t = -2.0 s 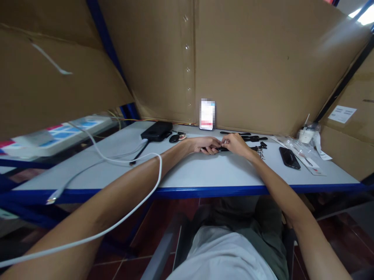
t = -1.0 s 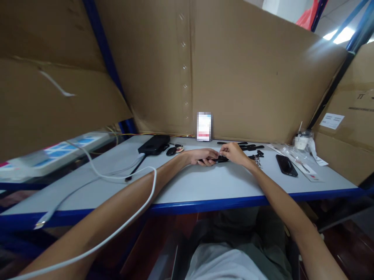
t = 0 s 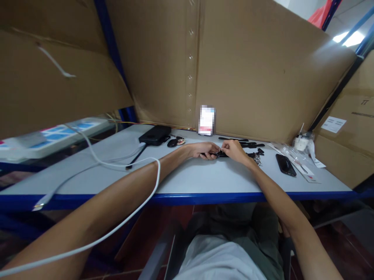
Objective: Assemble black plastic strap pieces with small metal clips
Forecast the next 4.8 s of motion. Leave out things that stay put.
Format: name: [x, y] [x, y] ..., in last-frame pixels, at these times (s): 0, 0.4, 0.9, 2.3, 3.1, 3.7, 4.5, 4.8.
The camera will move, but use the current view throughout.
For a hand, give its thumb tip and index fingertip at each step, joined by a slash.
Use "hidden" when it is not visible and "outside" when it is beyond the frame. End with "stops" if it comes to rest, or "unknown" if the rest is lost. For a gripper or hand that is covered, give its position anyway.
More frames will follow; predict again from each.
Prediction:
left hand: [220, 154]/[219, 153] [221, 154]/[219, 154] [222, 155]/[221, 157] [224, 153]/[220, 155] [224, 162]/[222, 156] stops

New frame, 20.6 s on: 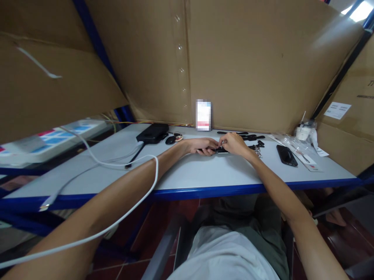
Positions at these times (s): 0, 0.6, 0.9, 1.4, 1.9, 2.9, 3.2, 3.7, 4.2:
right hand: [225, 144]/[218, 147] [222, 145]/[218, 146] [224, 143]/[219, 145] [224, 143]/[219, 145] [224, 144]/[219, 147] [221, 145]/[219, 146] [220, 144]/[220, 145] [222, 147]/[218, 148] [228, 136]/[224, 135]

